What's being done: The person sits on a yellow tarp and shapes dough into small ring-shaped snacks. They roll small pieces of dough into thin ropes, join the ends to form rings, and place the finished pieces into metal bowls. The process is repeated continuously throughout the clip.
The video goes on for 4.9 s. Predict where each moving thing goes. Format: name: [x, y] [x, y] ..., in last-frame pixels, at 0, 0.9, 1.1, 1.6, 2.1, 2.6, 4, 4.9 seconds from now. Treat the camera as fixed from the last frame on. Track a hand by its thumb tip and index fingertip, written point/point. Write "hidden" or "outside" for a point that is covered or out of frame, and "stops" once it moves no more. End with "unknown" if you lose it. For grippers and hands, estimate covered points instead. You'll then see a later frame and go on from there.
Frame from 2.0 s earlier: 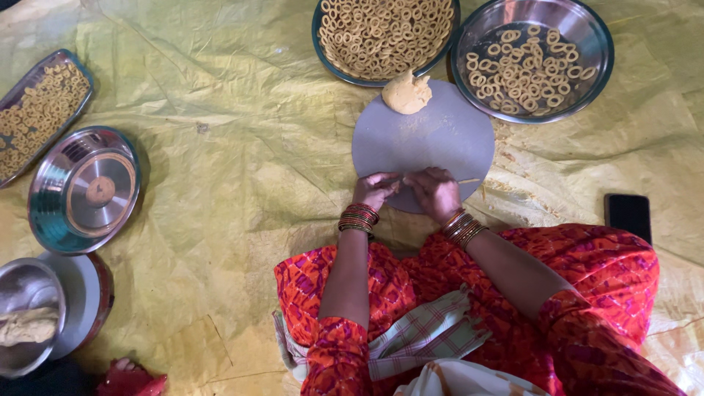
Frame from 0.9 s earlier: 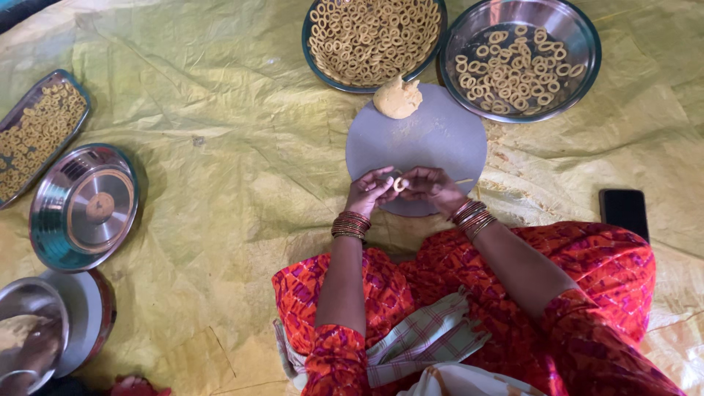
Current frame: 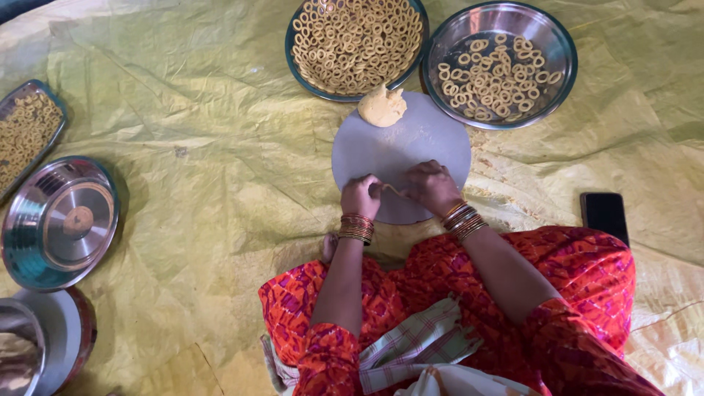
thin dough strand: hidden hidden hidden hidden [397, 165] [396, 166] [406, 190] hidden
left hand: [381, 188]/[380, 186] [374, 177]/[374, 171] [376, 186]/[379, 177] [382, 186]/[383, 182] [381, 184]/[379, 172] [380, 183]/[379, 172] [389, 191]/[389, 180] [380, 180]/[379, 171]
right hand: [406, 194]/[406, 177] [392, 191]/[391, 184] [387, 194]/[385, 188] [393, 186]/[392, 182] [401, 180]/[396, 167] [397, 187]/[388, 183] [409, 177]/[403, 176] [391, 195]/[389, 185]

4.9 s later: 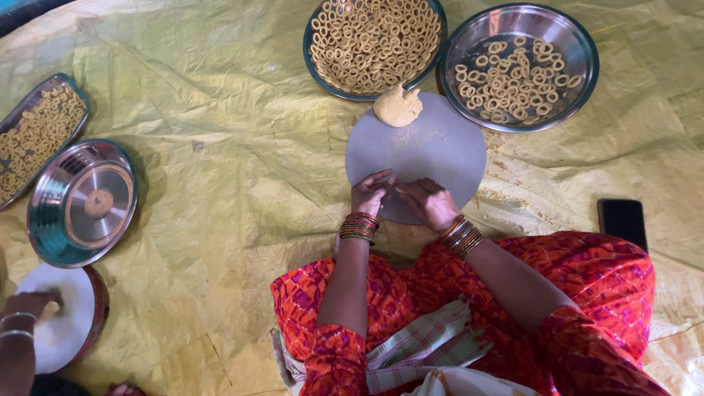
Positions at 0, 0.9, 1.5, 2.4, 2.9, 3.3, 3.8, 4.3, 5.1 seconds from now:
thin dough strand: hidden hidden hidden [416, 179] [415, 189] [413, 183] [406, 180] stops
left hand: [394, 180]/[392, 171] [399, 188]/[402, 182] [397, 181]/[399, 169] [392, 180]/[390, 172] [393, 193]/[400, 175] [409, 197]/[409, 179] [395, 181]/[397, 171] stops
right hand: [404, 196]/[402, 186] [409, 189]/[406, 182] [418, 184]/[412, 172] [445, 162]/[446, 159] [421, 187]/[416, 182] [425, 178]/[422, 170] [423, 182]/[418, 177] [406, 195]/[410, 187] [420, 178]/[412, 174]

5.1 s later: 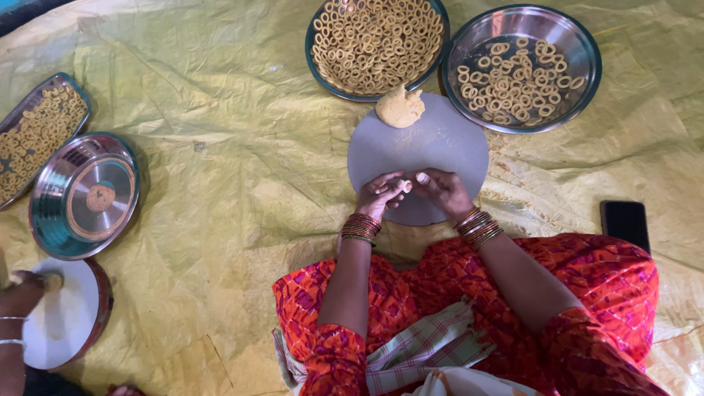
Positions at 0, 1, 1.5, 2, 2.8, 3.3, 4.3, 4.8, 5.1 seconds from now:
large lump of dough: [399, 107] [399, 107] [399, 107] [399, 107] [399, 107] [399, 107] [394, 117] [405, 133] [423, 152]
thin dough strand: [406, 186] [502, 122] hidden hidden hidden hidden hidden hidden hidden
left hand: [400, 184]/[402, 174] [409, 198]/[395, 175] [417, 216]/[392, 171] [416, 211]/[386, 166] [402, 203]/[386, 179] [394, 198]/[386, 181] [401, 189]/[390, 177] [419, 189]/[406, 171] [422, 201]/[407, 185]
right hand: [422, 180]/[413, 176] [500, 134]/[502, 118] [431, 200]/[450, 155] [432, 191]/[434, 142] [511, 82]/[507, 86] [506, 91]/[499, 98] [398, 123]/[395, 88] [401, 159]/[401, 126] [432, 176]/[422, 150]

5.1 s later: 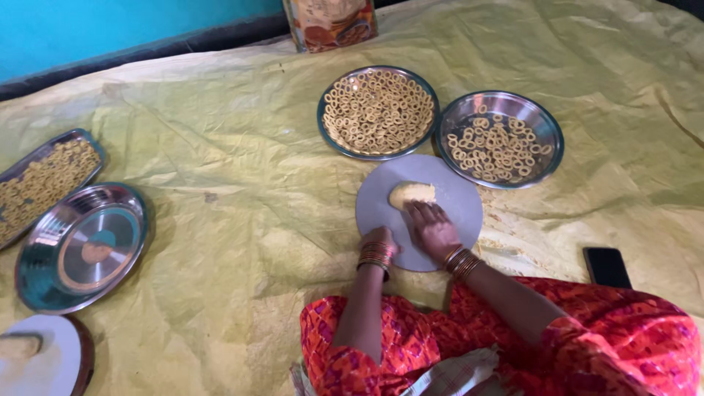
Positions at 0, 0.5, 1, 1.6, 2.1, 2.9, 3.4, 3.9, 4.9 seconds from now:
large lump of dough: [412, 197] [406, 201] [409, 203] [406, 212] [398, 207] [395, 200] [408, 165] [403, 169] [403, 169]
rolled dough rope: hidden hidden hidden hidden hidden [446, 216] [446, 216] [436, 236] [406, 232]
left hand: [402, 249]/[387, 233] [419, 218]/[424, 189] [406, 232]/[402, 192] [400, 230]/[400, 195] [410, 220]/[394, 184] [378, 232]/[374, 223] [382, 239]/[374, 233] [377, 236]/[370, 229] [375, 237]/[374, 234]
right hand: [415, 223]/[406, 199] [416, 223]/[420, 194] [405, 218]/[408, 191] [418, 217]/[420, 207] [424, 231]/[430, 199] [393, 217]/[399, 183] [406, 184]/[424, 148] [390, 237]/[412, 204] [414, 240]/[410, 221]

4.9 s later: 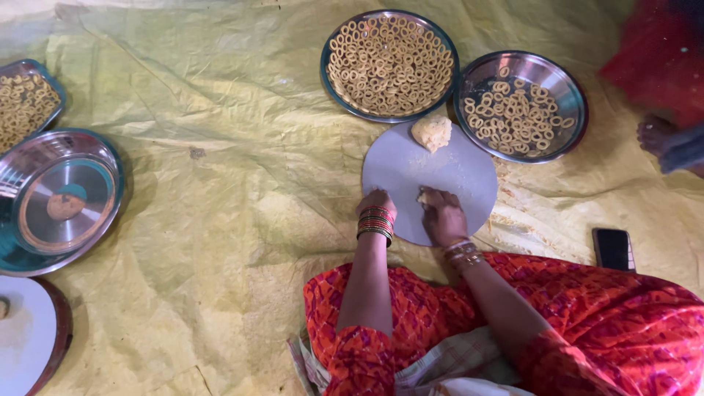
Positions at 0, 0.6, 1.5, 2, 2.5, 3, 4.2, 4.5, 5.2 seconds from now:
rolled dough rope: [425, 198] [453, 179] [432, 225] [430, 217] [434, 206] hidden [434, 206] [444, 213] [439, 200]
left hand: [384, 200]/[382, 197] [385, 202]/[382, 198] [434, 210]/[430, 193] [437, 215]/[436, 205] [422, 200]/[402, 162] [396, 167]/[370, 153] [400, 171]/[387, 157] stops
right hand: [428, 206]/[425, 187] [458, 141]/[500, 125] [435, 232]/[436, 218] [458, 213]/[449, 199] [414, 216]/[417, 186] [398, 148]/[400, 132] [417, 229]/[434, 201] [443, 227]/[443, 205] [422, 194]/[459, 170]

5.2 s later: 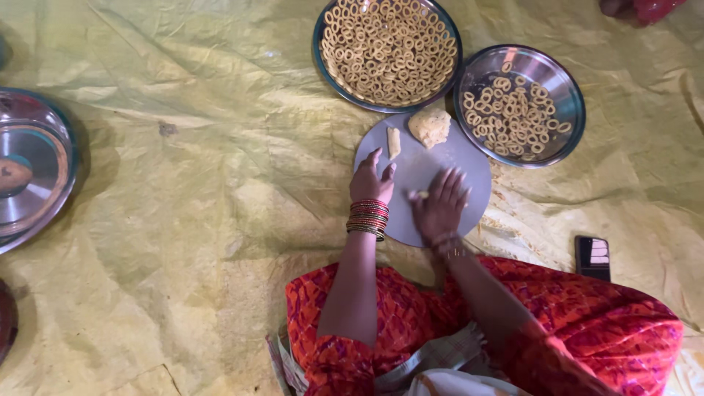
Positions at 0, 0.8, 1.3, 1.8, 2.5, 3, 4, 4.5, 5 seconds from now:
rolled dough rope: [427, 196] [438, 170] [421, 225] [424, 212] [452, 210] [436, 206] [429, 183] [434, 220] [427, 194]
short thin dough piece: hidden hidden hidden hidden [408, 168] [413, 140] stops
left hand: [393, 164]/[378, 146] [393, 166]/[378, 148] [422, 202]/[421, 186] [423, 214]/[426, 193] [402, 168]/[399, 148] [383, 160]/[377, 145] [393, 161]/[380, 145] [389, 159]/[375, 143] [387, 162]/[382, 148]
right hand: [410, 188]/[449, 166] [448, 147]/[492, 129] [436, 233]/[431, 219] [429, 219]/[427, 207] [406, 179]/[411, 161] [415, 222]/[441, 190] [418, 181]/[451, 152] [397, 253]/[427, 213] [402, 211]/[436, 181]

